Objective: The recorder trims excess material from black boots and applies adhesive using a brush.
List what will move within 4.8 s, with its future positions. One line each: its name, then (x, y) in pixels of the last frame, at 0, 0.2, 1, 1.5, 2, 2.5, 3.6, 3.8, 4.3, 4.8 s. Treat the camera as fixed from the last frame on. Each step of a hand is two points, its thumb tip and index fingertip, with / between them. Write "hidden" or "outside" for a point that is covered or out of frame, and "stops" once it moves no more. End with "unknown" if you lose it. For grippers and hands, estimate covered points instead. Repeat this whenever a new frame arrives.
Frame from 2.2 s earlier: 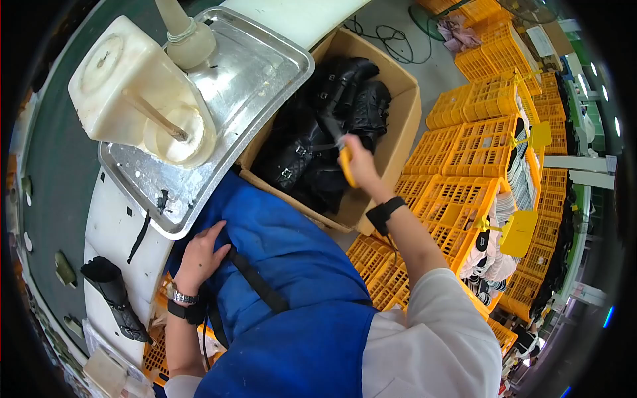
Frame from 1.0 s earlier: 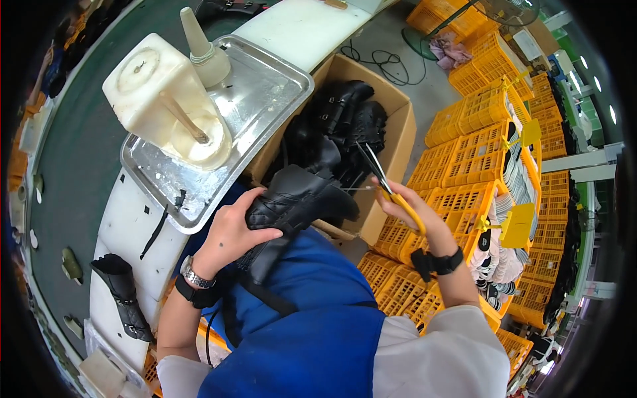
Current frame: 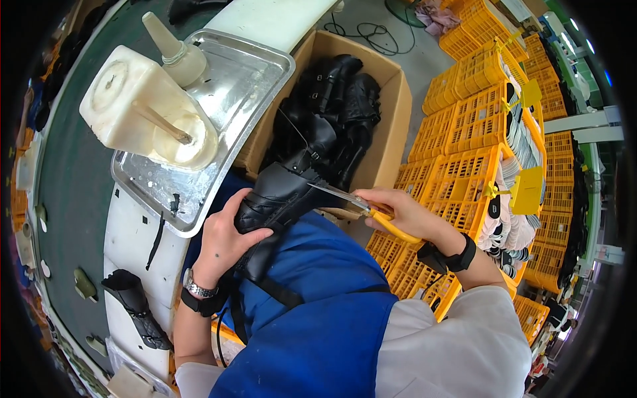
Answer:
yellow-handled scissors: (368, 209) (367, 209) (366, 209) (364, 211) (366, 215) (368, 210) (334, 119) (337, 113) (393, 122) (399, 152)
black buckled boot upper: (276, 209) (277, 208) (278, 207) (280, 207) (281, 208) (283, 208) (146, 281) (135, 285) (135, 266) (131, 283)
black buckled boot upper: hidden hidden hidden hidden hidden hidden hidden hidden (346, 145) (327, 160)
left hand: (270, 232)/(249, 189) (267, 235)/(249, 191) (272, 231)/(254, 187) (270, 232)/(255, 191) (269, 230)/(255, 189) (270, 230)/(259, 189) (174, 292)/(156, 278) (161, 290)/(143, 283) (131, 268)/(118, 270) (303, 197)/(340, 173)
right hand: (367, 222)/(352, 194) (365, 227)/(355, 200) (365, 225)/(356, 199) (361, 230)/(353, 207) (362, 234)/(353, 210) (361, 231)/(353, 208) (335, 123)/(337, 110) (336, 114)/(337, 106) (380, 128)/(385, 109) (388, 157)/(389, 144)

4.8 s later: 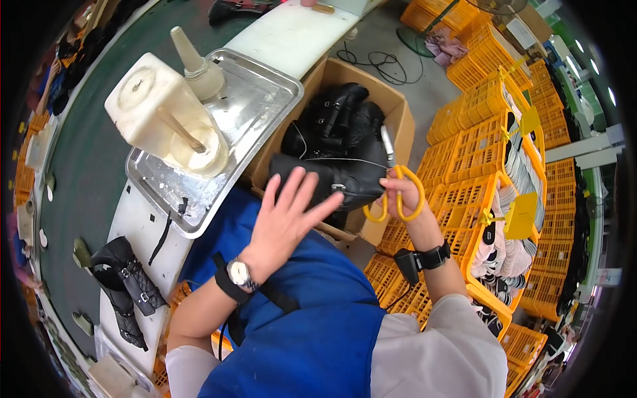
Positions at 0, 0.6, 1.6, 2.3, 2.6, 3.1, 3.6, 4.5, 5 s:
yellow-handled scissors: (394, 177) (409, 178) (377, 230) (363, 239) (364, 241) (362, 243) (361, 243) (371, 151) (304, 56)
black buckled boot upper: (326, 182) (325, 196) (278, 217) (281, 222) (280, 222) (283, 223) (284, 224) (239, 229) (116, 295)
left hand: (301, 214)/(336, 194) (291, 216)/(296, 182) (258, 232)/(258, 200) (259, 231)/(260, 202) (259, 231)/(261, 202) (262, 235)/(263, 203) (262, 236)/(264, 205) (216, 269)/(201, 232) (119, 328)/(106, 290)
right hand: (384, 182)/(386, 170) (398, 173)/(400, 161) (372, 249)/(362, 215) (358, 259)/(352, 231) (356, 259)/(350, 233) (354, 261)/(348, 235) (355, 262)/(351, 235) (376, 161)/(375, 144) (308, 64)/(303, 43)

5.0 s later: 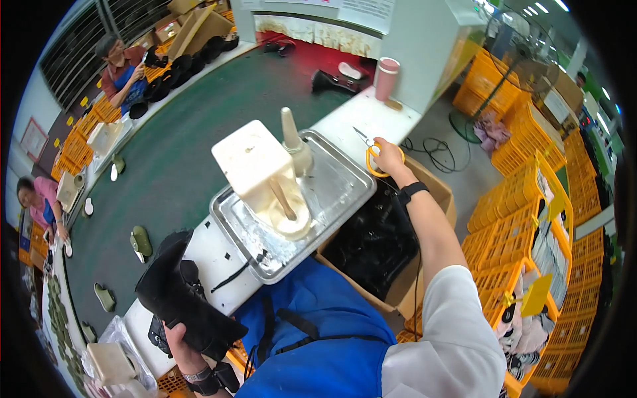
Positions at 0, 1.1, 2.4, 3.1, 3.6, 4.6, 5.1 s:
yellow-handled scissors: (374, 150) (358, 145) stops
black buckled boot upper: (184, 301) (235, 253) (412, 232) (249, 243) (225, 261) (204, 274) (216, 273)
left hand: (179, 327)/(171, 294) (227, 317)/(193, 288) (360, 280)/(369, 226) (251, 286)/(231, 246) (239, 299)/(200, 253) (224, 291)/(189, 258) (236, 290)/(204, 252)
right hand: (377, 158)/(375, 139) (232, 277)/(231, 247) (389, 275)/(393, 244) (271, 275)/(261, 251) (243, 267)/(230, 258) (219, 295)/(218, 285) (235, 296)/(229, 281)

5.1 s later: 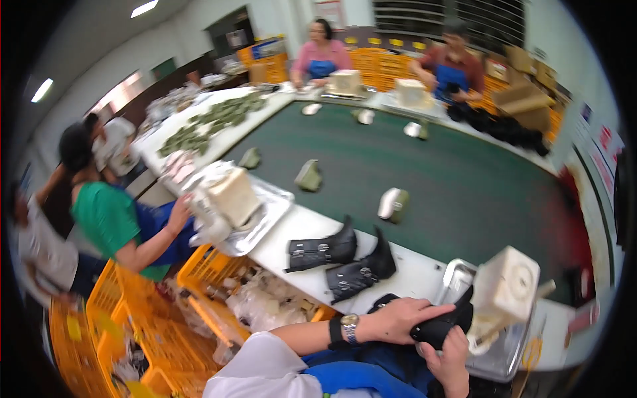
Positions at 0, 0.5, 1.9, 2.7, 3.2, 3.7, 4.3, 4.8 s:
wooden glue brush: (494, 334) (494, 334) (502, 353) (508, 333) (506, 340) (516, 328) (499, 318) (490, 325)
black buckled boot upper: (434, 320) (416, 312) (421, 313) (438, 342) (439, 328) (437, 326) (447, 324) (442, 311)
left hand: (419, 339)/(452, 304) (408, 330)/(432, 293) (394, 327)/(414, 307) (407, 351)/(433, 335) (410, 345)/(434, 316) (410, 344)/(435, 307) (421, 330)/(453, 314) (415, 323)/(453, 306)
right hand: (421, 345)/(432, 335) (403, 334)/(414, 323) (504, 347)/(504, 350) (501, 330)/(502, 326) (501, 332)/(502, 331) (513, 322)/(510, 320) (497, 312)/(493, 320) (491, 318)/(488, 320)

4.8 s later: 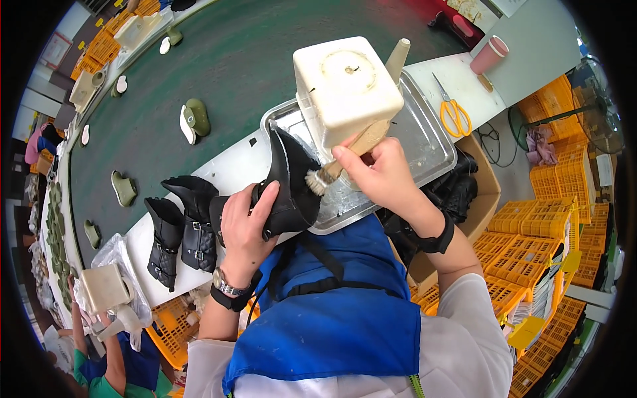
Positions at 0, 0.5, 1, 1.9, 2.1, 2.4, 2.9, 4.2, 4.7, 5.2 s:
wooden glue brush: (349, 155) (340, 163) (339, 174) (327, 178) (346, 191) (388, 146) (292, 159) (342, 144) (400, 100) (330, 122)
black buckled boot upper: (279, 194) (266, 185) (260, 176) (212, 175) (207, 185) (247, 207) (283, 229) (283, 215) (254, 191) (259, 210)
left hand: (273, 226)/(276, 185) (259, 213)/(254, 173) (250, 202)/(252, 172) (216, 200)/(203, 167) (183, 198)/(206, 163) (221, 196)/(240, 177) (257, 218)/(269, 193) (275, 231)/(279, 190) (246, 235)/(226, 192) (251, 247)/(229, 207)
right hand: (336, 151)/(338, 152) (324, 162)/(326, 160) (323, 175)/(323, 178) (322, 179)/(322, 171) (341, 195)/(341, 188) (386, 143)/(378, 144) (274, 170)/(277, 165) (332, 145)/(339, 151) (398, 89)/(388, 95) (315, 126)/(315, 131)

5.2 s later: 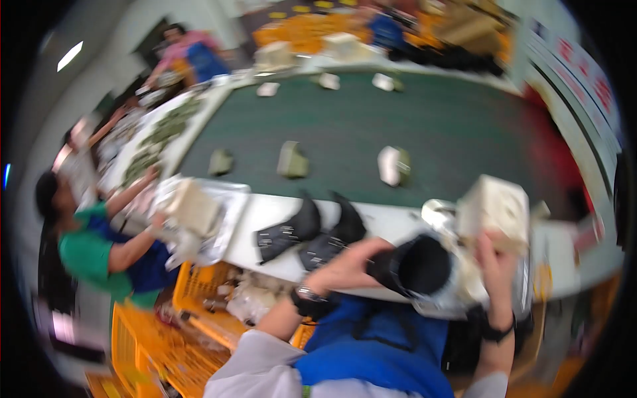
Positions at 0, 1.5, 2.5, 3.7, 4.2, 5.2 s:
wooden glue brush: (493, 242) (514, 298) (509, 290) (508, 261) (502, 267) (522, 270)
black buckled boot upper: (334, 236) (334, 236) (403, 266) (447, 280) (441, 263) (429, 217)
black buckled boot upper: (411, 267) (361, 159) (361, 159) (361, 159) (361, 159) hidden
left hand: (386, 286)/(394, 250) (357, 198)/(352, 160) (361, 291)/(393, 262) (418, 309)/(443, 254) (416, 293)/(432, 242) (402, 221)/(415, 215)
right hand: (484, 239)/(481, 242) (519, 293)/(514, 292) (502, 285)/(501, 287) (501, 257)/(500, 255) (497, 261)/(493, 261) (524, 264)/(515, 269)

